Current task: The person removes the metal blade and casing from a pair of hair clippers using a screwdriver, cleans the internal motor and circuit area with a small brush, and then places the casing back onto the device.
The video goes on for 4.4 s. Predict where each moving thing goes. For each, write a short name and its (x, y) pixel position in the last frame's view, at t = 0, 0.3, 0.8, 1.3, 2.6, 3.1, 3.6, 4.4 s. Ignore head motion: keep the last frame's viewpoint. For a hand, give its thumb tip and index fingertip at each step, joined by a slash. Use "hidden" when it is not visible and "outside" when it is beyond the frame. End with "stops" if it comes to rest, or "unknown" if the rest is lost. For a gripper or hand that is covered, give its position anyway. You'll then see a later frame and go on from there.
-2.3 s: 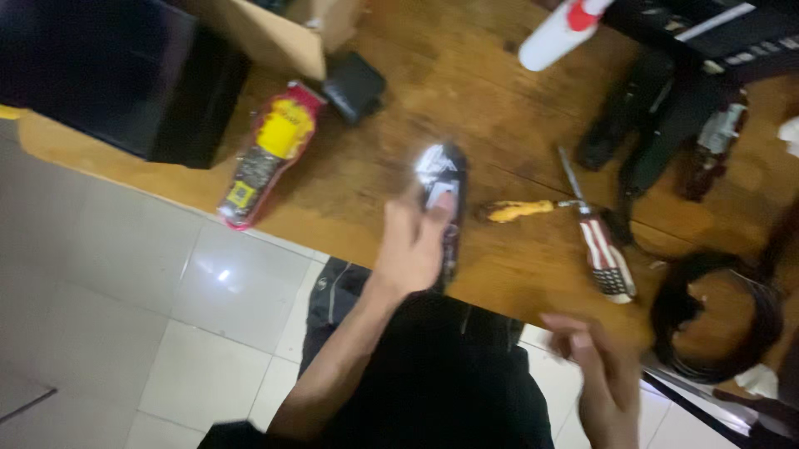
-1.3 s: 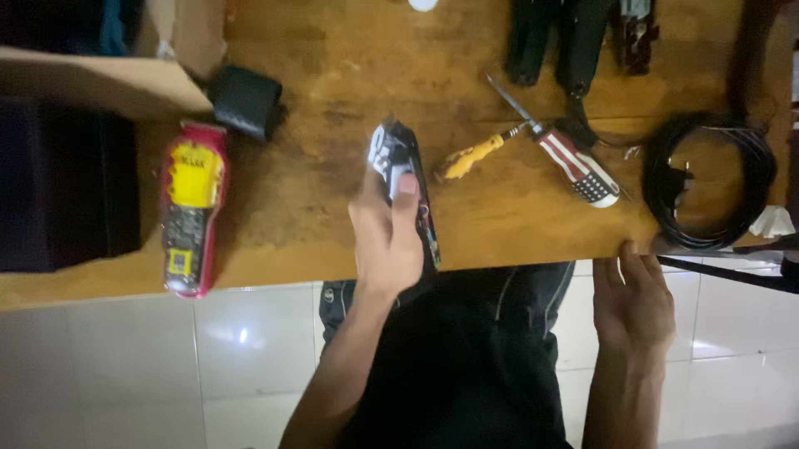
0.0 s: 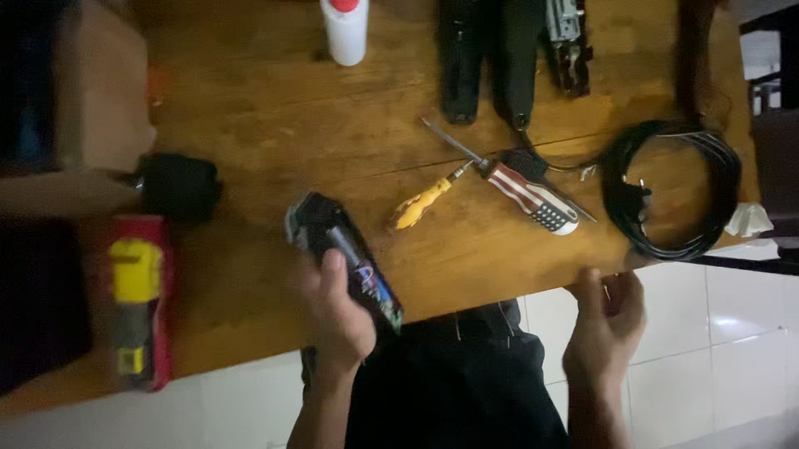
black hair clipper body: (347, 262) (344, 250) (345, 230) (339, 181) (339, 184) (312, 183) (318, 202) (318, 196)
dark maroon clipper casing cover: (459, 62) (459, 62) (459, 62) (459, 62) (459, 62) (459, 62) (459, 62) (434, 101)
small yellow screwdriver: (427, 200) (427, 200) (427, 200) (429, 217) (421, 226) stops
left hand: (332, 254)/(345, 235) (328, 244)/(344, 223) (331, 187)/(361, 204) (303, 148)/(363, 157) (308, 147)/(361, 154) (280, 158)/(326, 154) (281, 168)/(323, 171) (280, 162)/(321, 168)
right hand: (589, 270)/(602, 259) (559, 276)/(593, 257) (409, 257)/(416, 205) (412, 259)/(421, 232) (554, 306)/(574, 277) (619, 288)/(648, 253) (427, 95)/(488, 54) (436, 140)/(466, 83)

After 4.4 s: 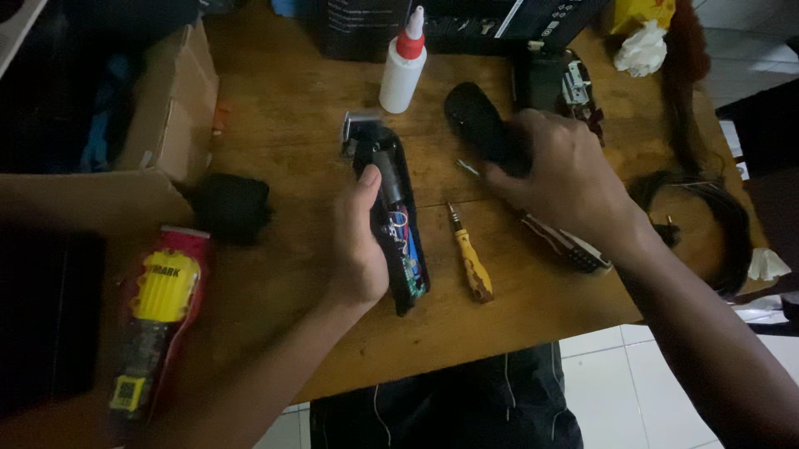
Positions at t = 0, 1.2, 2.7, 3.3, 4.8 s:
black hair clipper body: (392, 212) (389, 211) (385, 206) (379, 200) (404, 221)
dark maroon clipper casing cover: (492, 135) (506, 142) (399, 203) (387, 198) (409, 223)
left hand: (366, 176)/(393, 189) (365, 177)/(402, 185) (324, 170)/(410, 154) (400, 192)/(414, 178) (439, 214)/(413, 190)
right hand: (490, 170)/(512, 126) (521, 204)/(509, 195) (418, 251)/(438, 212) (390, 267)/(424, 209) (486, 261)/(503, 231)

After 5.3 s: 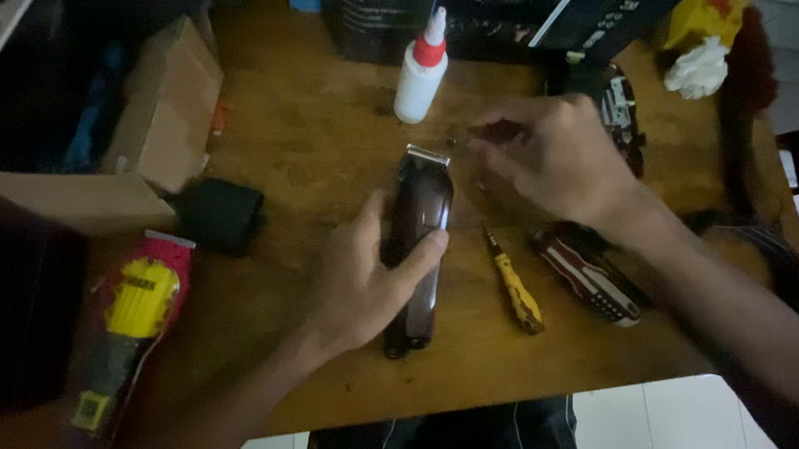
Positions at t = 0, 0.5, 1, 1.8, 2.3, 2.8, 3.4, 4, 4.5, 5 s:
black hair clipper body: (417, 249) (378, 229) (388, 224) (436, 251) (426, 260) (408, 309) (461, 378) (501, 375) (508, 370) (500, 388)
dark maroon clipper casing cover: (422, 254) (382, 235) (393, 230) (440, 259) (430, 272) (414, 319) (469, 380) (522, 384) (525, 380) (512, 396)
left hand: (438, 242)/(422, 228) (393, 217)/(385, 183) (409, 235)/(399, 183) (460, 301)/(452, 222) (459, 321)/(449, 225) (355, 294)/(444, 268) (416, 403)/(459, 340) (503, 427)/(469, 343) (508, 423)/(479, 351) (518, 430)/(490, 369)
right hand: (487, 143)/(481, 119) (454, 146)/(445, 134) (450, 145)/(446, 135) (495, 223)/(518, 211) (533, 249)/(544, 238) (521, 362)/(504, 377) outside/(545, 396) (539, 430)/(565, 378) (555, 425)/(577, 384) (531, 445)/(565, 391)

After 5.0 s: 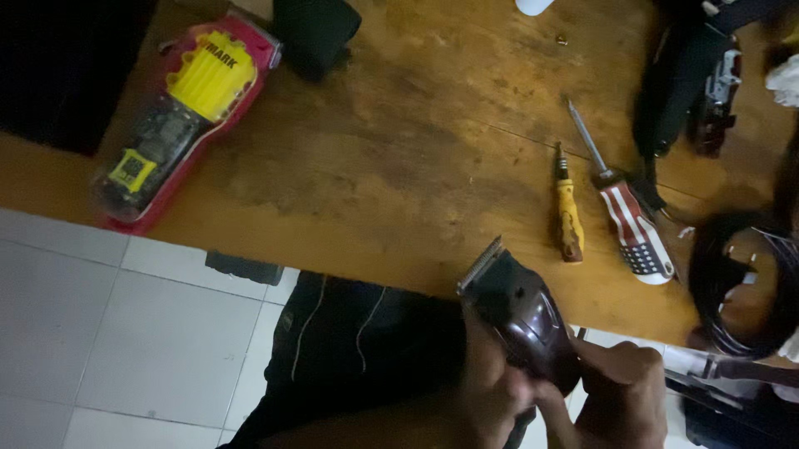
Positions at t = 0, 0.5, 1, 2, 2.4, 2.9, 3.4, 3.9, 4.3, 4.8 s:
black hair clipper body: (524, 319) (525, 221) (522, 104) (568, 79) (566, 106) (563, 110) (568, 103) (562, 95) stops
dark maroon clipper casing cover: (534, 329) (536, 244) (510, 120) (570, 87) (568, 112) (565, 116) (570, 109) (567, 101) (558, 96) (560, 99)
left hand: (544, 355)/(523, 298) (560, 240)/(560, 210) (581, 106)/(566, 103) (606, 80)/(575, 80) (602, 105)/(559, 96) (596, 111)/(563, 102) (597, 108)/(572, 96) (592, 94)/(581, 78) (582, 94)/(575, 75) (585, 103)/(578, 67)
right hand: (532, 379)/(586, 341) (691, 325)/(644, 303) (763, 31)/(768, 23) (621, 82)/(648, 55) (623, 106)/(638, 95) (612, 109)/(622, 93) (605, 127)/(612, 123) (612, 106)/(633, 102) (595, 127)/(629, 99) (588, 125)/(633, 83)

